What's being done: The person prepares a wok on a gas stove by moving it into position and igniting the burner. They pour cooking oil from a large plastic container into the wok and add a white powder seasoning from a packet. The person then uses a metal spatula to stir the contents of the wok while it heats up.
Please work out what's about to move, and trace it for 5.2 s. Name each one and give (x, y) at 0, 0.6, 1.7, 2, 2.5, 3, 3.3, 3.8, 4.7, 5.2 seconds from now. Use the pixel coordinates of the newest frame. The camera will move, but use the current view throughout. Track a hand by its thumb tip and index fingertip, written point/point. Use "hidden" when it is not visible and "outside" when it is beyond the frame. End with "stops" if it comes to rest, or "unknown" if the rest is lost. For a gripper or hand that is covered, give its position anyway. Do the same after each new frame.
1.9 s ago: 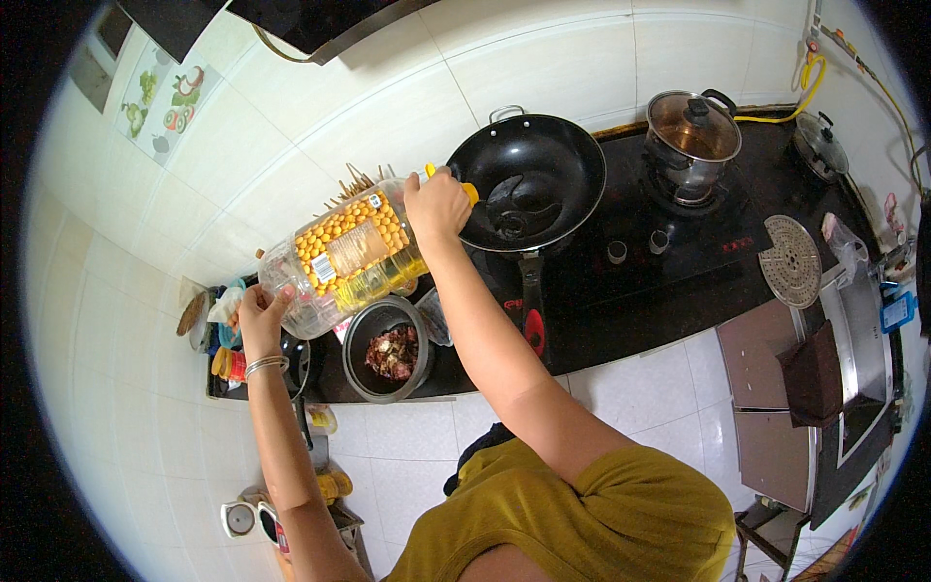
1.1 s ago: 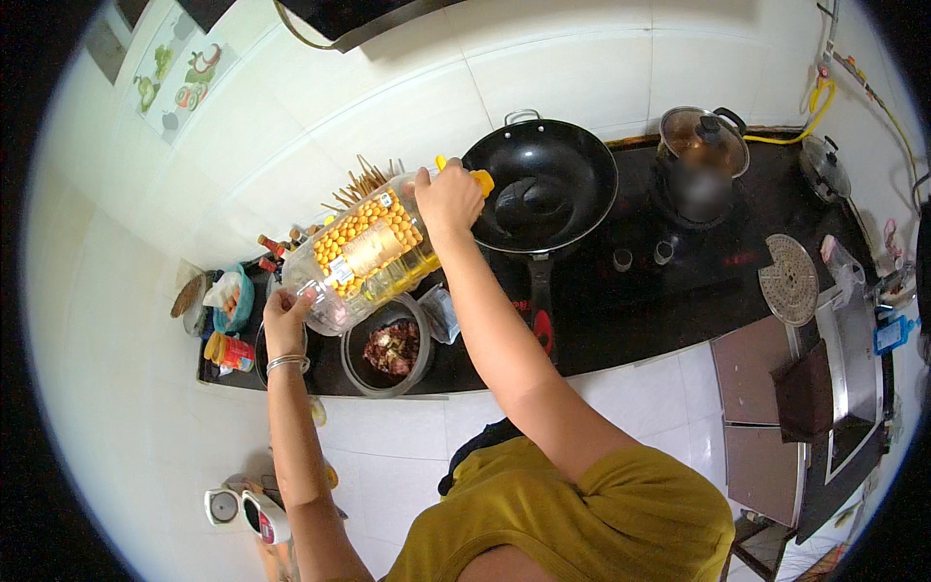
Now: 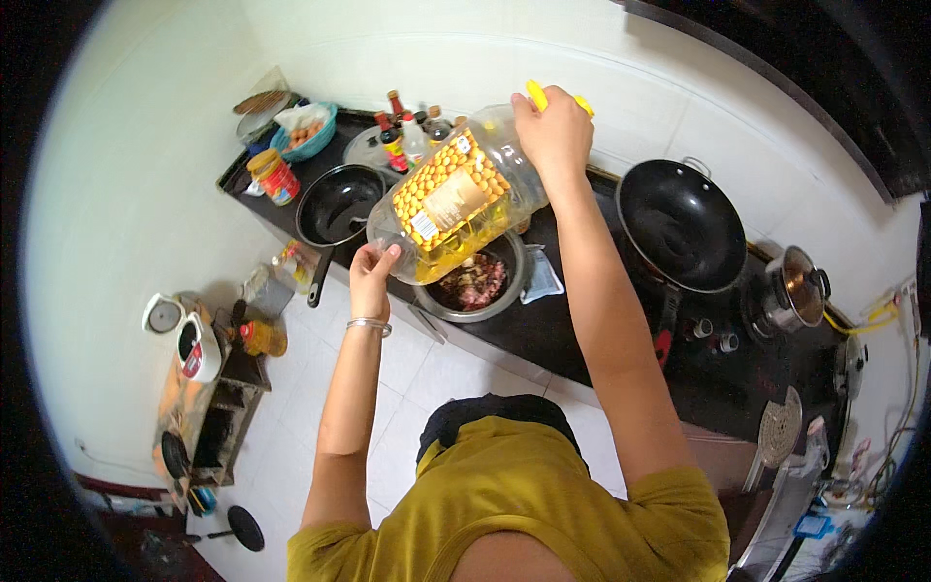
large plastic cooking oil bottle: (455, 194) (443, 231) (420, 225) stops
black wok with red handle: (679, 226) (679, 226) (679, 226) (698, 215) (727, 223) (714, 219) (697, 220) (687, 216) stops
colorful spouted sauce pouch: (541, 275) (541, 275) (541, 275) (541, 275) (541, 275) (541, 275) (541, 275) (541, 275) (614, 269) (651, 342)
small white screw cap: hidden hidden hidden hidden hidden hidden hidden hidden (578, 251) (576, 308)
left hand: (394, 248)/(386, 250) (417, 301)/(418, 299) (460, 316)/(463, 314) (614, 329)/(617, 328) (700, 291)/(695, 301) (691, 301)/(684, 308) (670, 324)/(666, 327) (575, 336)/(572, 342) (552, 316)/(549, 309) (581, 324)/(580, 317)
right hand: (518, 100)/(538, 108) (450, 157)/(459, 159) (604, 237)/(615, 226) (685, 297)/(679, 311) (695, 267)/(681, 280) (684, 276)/(668, 285) (667, 295)/(655, 303) (579, 319)/(581, 314) (602, 302)/(602, 298) (628, 354)/(634, 339)

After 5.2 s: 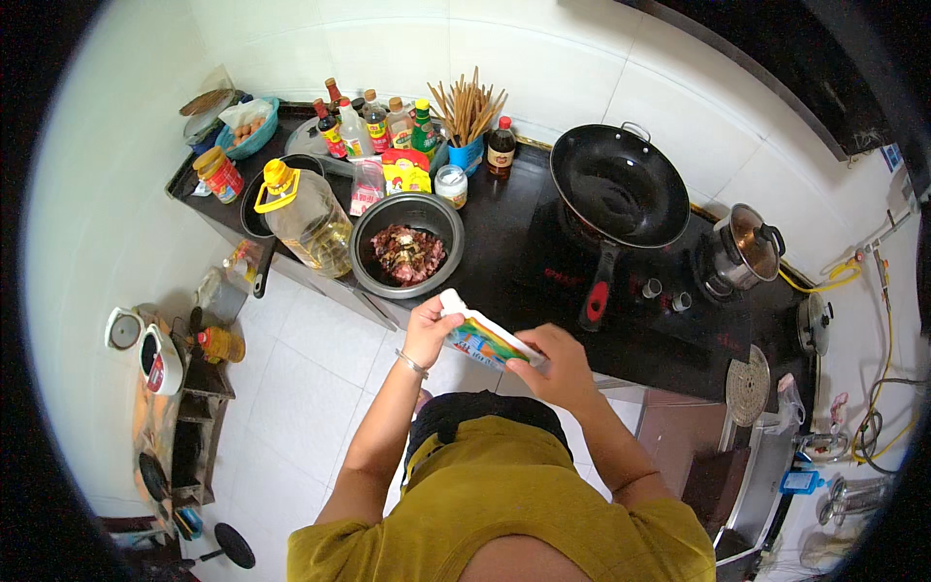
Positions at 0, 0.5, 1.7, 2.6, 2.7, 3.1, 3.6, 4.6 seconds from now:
colorful spouted sauce pouch: (487, 338) (500, 386) (424, 357) (426, 320) (431, 311) (466, 290) (550, 287) (716, 236)
small white screw cap: (449, 298) hidden hidden hidden hidden hidden hidden (497, 307)
left hand: (465, 319)/(464, 310) (495, 357)/(487, 345) (432, 348)/(427, 335) (408, 324)/(398, 310) (410, 317)/(399, 302) (436, 290)/(421, 267) (536, 239)/(527, 217) (697, 208)/(690, 209)
right hand: (516, 356)/(523, 335) (477, 343)/(501, 332) (418, 348)/(419, 329) (490, 314)/(491, 304) (491, 315)/(493, 301) (447, 349)/(454, 290) (495, 326)/(495, 306) (693, 257)/(692, 242)

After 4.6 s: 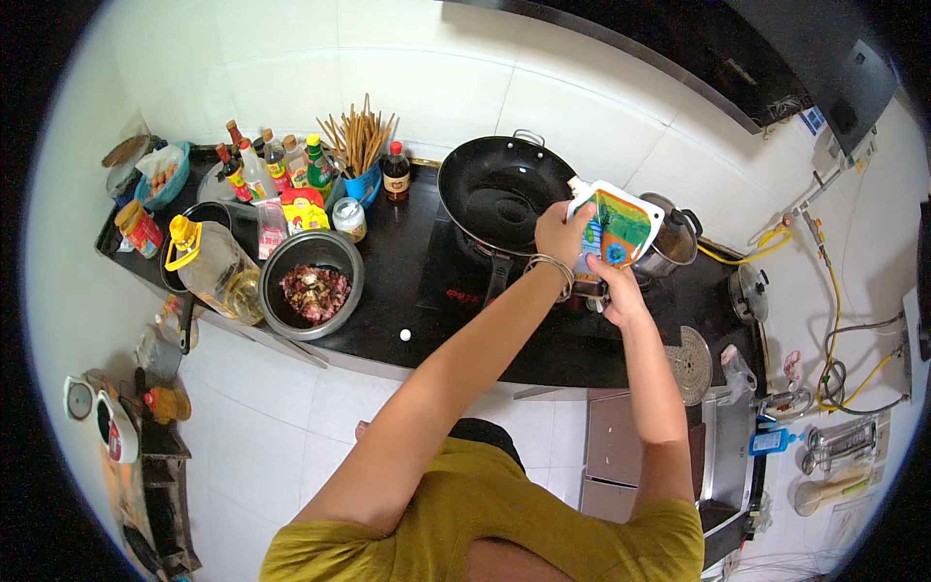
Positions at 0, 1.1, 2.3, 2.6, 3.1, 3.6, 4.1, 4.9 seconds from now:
colorful spouted sauce pouch: (612, 233) (543, 193) (525, 177) (524, 160) (562, 187) (581, 181) (548, 196) (605, 216)
left hand: (590, 207)/(583, 209) (423, 397)/(421, 378) (405, 399)/(399, 382) (392, 403)/(386, 386) (396, 400)/(393, 383) (381, 409)/(377, 393) (357, 407)/(354, 393) (356, 395)/(354, 381)
right hand: (590, 258)/(590, 242) (560, 204)/(562, 201) (546, 177)/(552, 173) (548, 169)/(554, 159) (589, 193)/(590, 189) (596, 193)/(603, 197) (573, 202)/(576, 194) (594, 225)/(587, 219)

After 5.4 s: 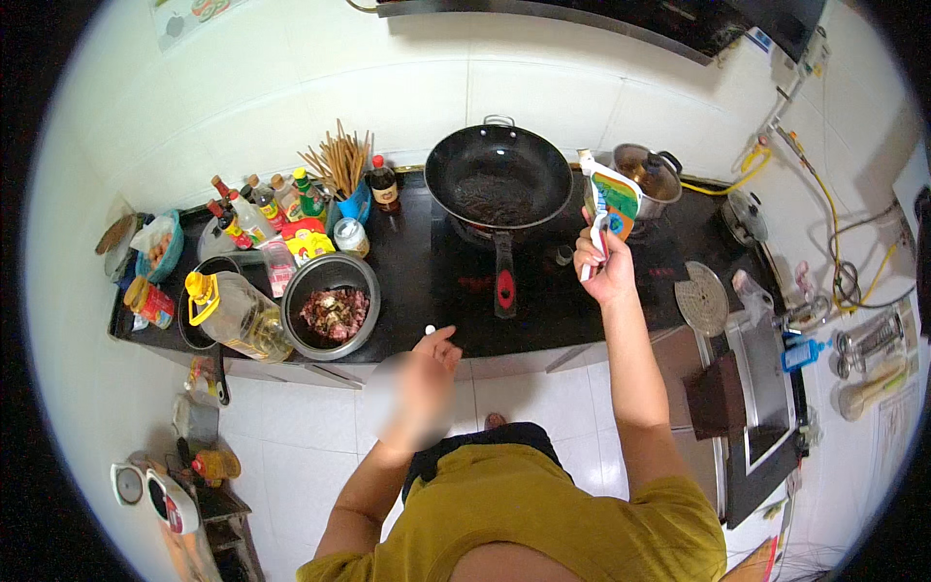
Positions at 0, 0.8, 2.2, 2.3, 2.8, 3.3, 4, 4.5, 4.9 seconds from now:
colorful spouted sauce pouch: (611, 204) (398, 420) (315, 476) (307, 490) (276, 540) (283, 560) outside (272, 544) (165, 446)
small white screw cap: (429, 330) (429, 330) (316, 475) (275, 498) (237, 545) (254, 571) outside (254, 534) (140, 426)
left hand: (457, 351)/(454, 332) (360, 422)/(353, 404) (308, 476)/(299, 462) (301, 491)/(294, 476) (273, 539)/(271, 526) (284, 560)/(281, 550) (314, 581)/(302, 569) (267, 544)/(262, 531) (158, 439)/(153, 427)
right hand: (609, 224)/(585, 210) (373, 438)/(378, 408) (344, 475)/(325, 464) (308, 500)/(285, 489) (257, 548)/(254, 541) (270, 572)/(277, 567) outside (283, 543)/(285, 535) (225, 470)/(223, 456)

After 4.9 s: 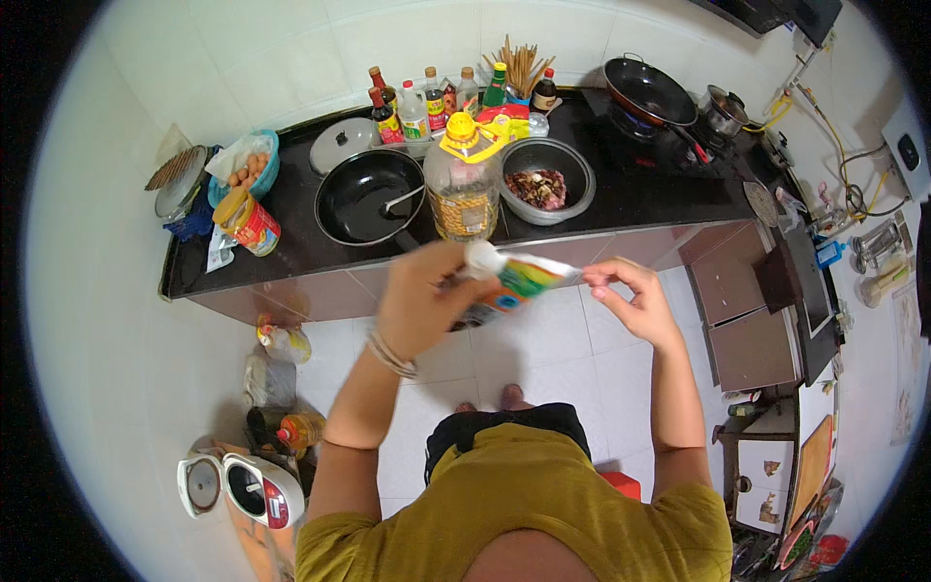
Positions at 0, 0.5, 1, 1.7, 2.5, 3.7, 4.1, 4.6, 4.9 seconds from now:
colorful spouted sauce pouch: (512, 284) (379, 96) (417, 124) hidden hidden hidden hidden hidden hidden
small white screw cap: (479, 255) (353, 62) hidden hidden hidden hidden hidden hidden hidden
left hand: (489, 281)/(470, 268) (364, 75)/(364, 72) (397, 127)/(390, 115) (622, 316)/(623, 303) (793, 326)/(789, 324) (864, 237)/(861, 233) (872, 234)/(869, 232) stops
right hand: (594, 290)/(590, 272) (581, 279)/(576, 284) (564, 347)/(559, 352) (651, 403)/(644, 405) (792, 376)/(785, 380) (857, 264)/(855, 265) (866, 242)/(867, 243) (866, 234)/(863, 234) (872, 240)/(869, 239)

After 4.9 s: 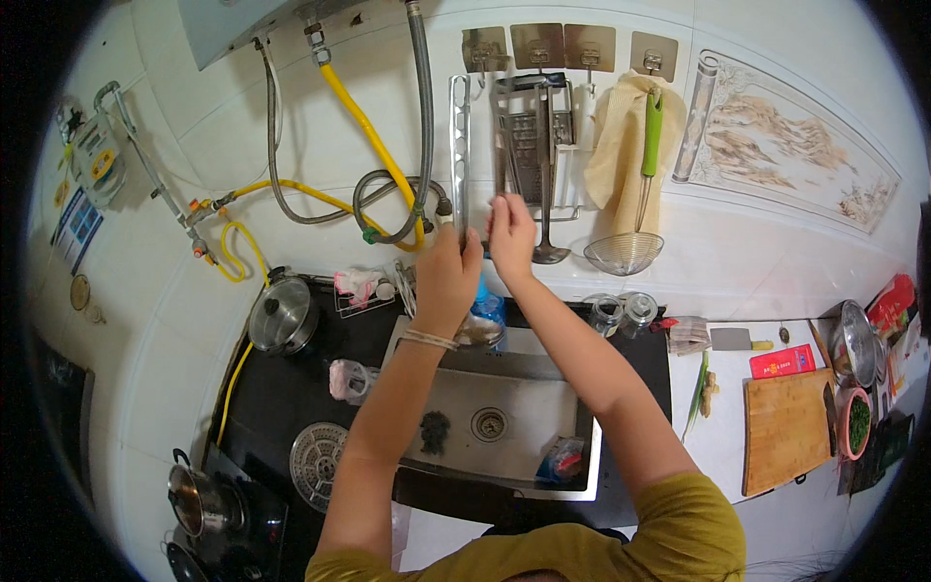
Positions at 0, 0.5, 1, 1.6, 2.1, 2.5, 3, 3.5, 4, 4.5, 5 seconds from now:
steel ladle: (461, 218) (479, 184) (491, 201) (491, 201) (491, 201) (491, 201) hidden hidden hidden hidden hidden
steel spatula: (512, 189) (596, 273) (622, 315) (468, 575) outside outside (312, 564) (328, 564) (326, 567) (325, 571) outside
left hand: (474, 232)/(460, 246) (491, 194)/(481, 203) (504, 239)/(473, 219) outside outside outside outside outside (248, 581)/outside outside outside
right hand: (502, 203)/(494, 209) (589, 300)/(579, 306) (608, 339)/(595, 351) (507, 537)/(458, 561) outside outside outside/(370, 578) (398, 579)/(382, 573) (397, 581)/(380, 576) outside/(376, 580) outside

